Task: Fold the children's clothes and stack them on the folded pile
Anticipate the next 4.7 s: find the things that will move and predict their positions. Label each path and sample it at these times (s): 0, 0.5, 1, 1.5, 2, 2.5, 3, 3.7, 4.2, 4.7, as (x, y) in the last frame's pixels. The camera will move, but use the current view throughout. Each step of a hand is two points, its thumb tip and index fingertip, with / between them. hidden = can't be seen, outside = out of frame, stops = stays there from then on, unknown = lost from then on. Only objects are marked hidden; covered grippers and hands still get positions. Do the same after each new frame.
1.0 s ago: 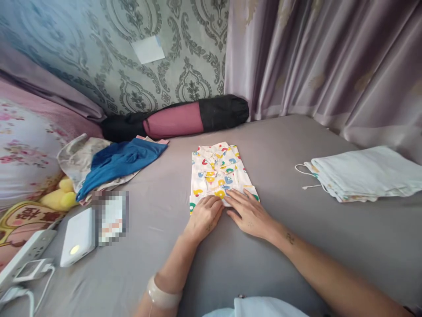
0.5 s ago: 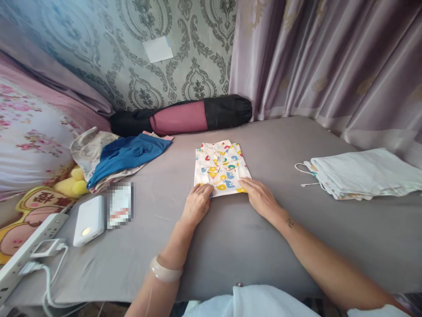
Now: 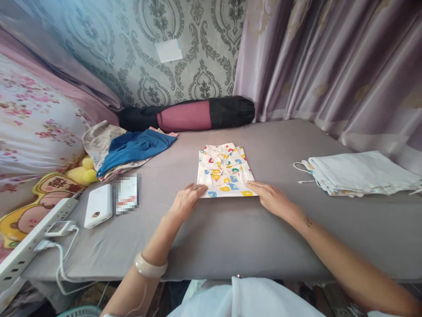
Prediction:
left hand: (193, 199)/(209, 191) (200, 195)/(203, 195) (201, 167)/(201, 171) (202, 162)/(202, 163) (201, 165)/(202, 162) (206, 163)/(204, 163) (221, 167)/(215, 160) (220, 165)/(218, 158) (215, 163)/(210, 157) (211, 163)/(203, 157)
right hand: (265, 195)/(244, 185) (268, 197)/(255, 192) (248, 164)/(250, 169) (245, 157)/(245, 159) (246, 158)/(246, 157) (245, 157)/(246, 156) (226, 166)/(224, 158) (223, 165)/(221, 157) (225, 163)/(226, 156) (232, 161)/(235, 154)

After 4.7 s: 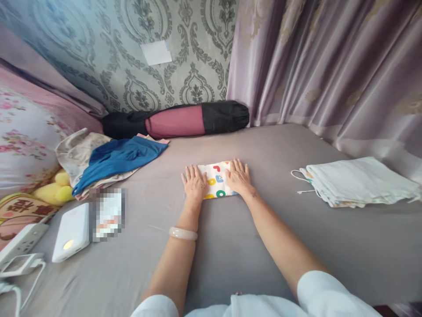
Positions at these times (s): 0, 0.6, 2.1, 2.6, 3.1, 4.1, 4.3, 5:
left hand: (205, 174)/(197, 167) (204, 175)/(197, 168) (202, 316)/(219, 263) (198, 181)/(202, 174) (211, 176)/(209, 169) (211, 174)/(204, 167) (206, 175)/(199, 168) (194, 176)/(194, 169)
right hand: (227, 170)/(230, 162) (229, 170)/(236, 163) (206, 175)/(211, 167) (204, 176)/(207, 168) (215, 176)/(214, 167) (222, 172)/(224, 164) (228, 170)/(231, 163) (208, 176)/(212, 167)

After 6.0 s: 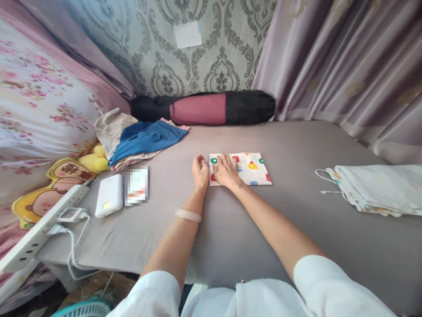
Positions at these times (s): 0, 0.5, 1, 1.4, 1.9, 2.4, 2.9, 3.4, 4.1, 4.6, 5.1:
white children's shirt with colorful letter print: (239, 169) (239, 169) (239, 169) (239, 169) (235, 170) (239, 171) (239, 171) (240, 166) (243, 160) (241, 168) (241, 170)
left hand: (202, 161)/(203, 157) (201, 161)/(203, 156) (221, 166)/(222, 160) (227, 169)/(221, 159) (223, 158)/(222, 160) (221, 161)/(221, 154) (220, 160)/(223, 156) (223, 150)/(224, 148) (219, 163)/(229, 159) (216, 184)/(229, 180) (235, 167)/(235, 160)
right hand: (214, 164)/(217, 156) (208, 166)/(209, 158) (230, 167)/(229, 158) (233, 166)/(234, 157) (248, 159)/(245, 158) (248, 158)/(246, 155) (250, 157)/(246, 156) (256, 150)/(253, 150) (265, 162)/(257, 162) (265, 183)/(250, 180) (246, 169)/(241, 162)

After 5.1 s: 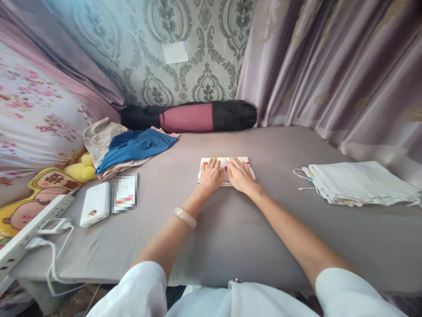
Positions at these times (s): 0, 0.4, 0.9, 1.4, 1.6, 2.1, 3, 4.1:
left hand: (222, 170)/(221, 164) (224, 173)/(222, 165) (224, 166)/(223, 159) (224, 166)/(221, 157) (224, 167)/(223, 160) (224, 165)/(217, 158) (214, 168)/(208, 161) (200, 171)/(200, 166)
right hand: (231, 171)/(227, 165) (228, 174)/(228, 165) (227, 167)/(226, 159) (228, 167)/(226, 158) (227, 168)/(225, 160) (227, 167)/(229, 159) (237, 167)/(240, 159) (225, 167)/(229, 160)

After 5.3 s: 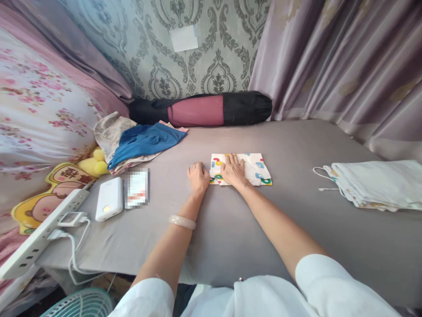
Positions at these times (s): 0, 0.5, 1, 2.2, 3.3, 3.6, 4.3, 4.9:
left hand: (203, 169)/(205, 164) (201, 171)/(205, 165) (201, 167)/(203, 163) (228, 177)/(225, 166) (227, 177)/(223, 165) (213, 166)/(210, 164) unknown
right hand: (223, 163)/(227, 155) (214, 165)/(216, 156) (209, 170)/(209, 162) (234, 165)/(233, 157) (249, 165)/(254, 157) (269, 161)/(266, 165) (260, 164)/(260, 167) (264, 166)/(264, 167)

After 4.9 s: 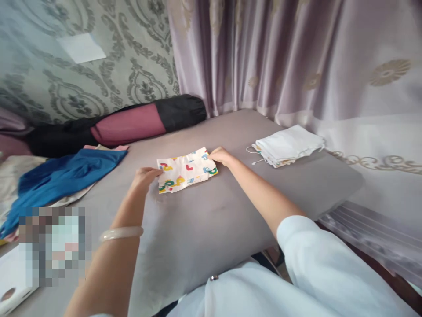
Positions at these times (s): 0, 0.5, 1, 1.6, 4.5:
white children's shirt with colorful letter print: (187, 170) (222, 157) (278, 139) (294, 136) hidden
left hand: (164, 170)/(161, 173) (199, 154)/(197, 156) (250, 141)/(248, 143) (276, 140)/(274, 142) (150, 198)/(140, 193)
right hand: (209, 160)/(210, 161) (242, 147)/(244, 148) unknown

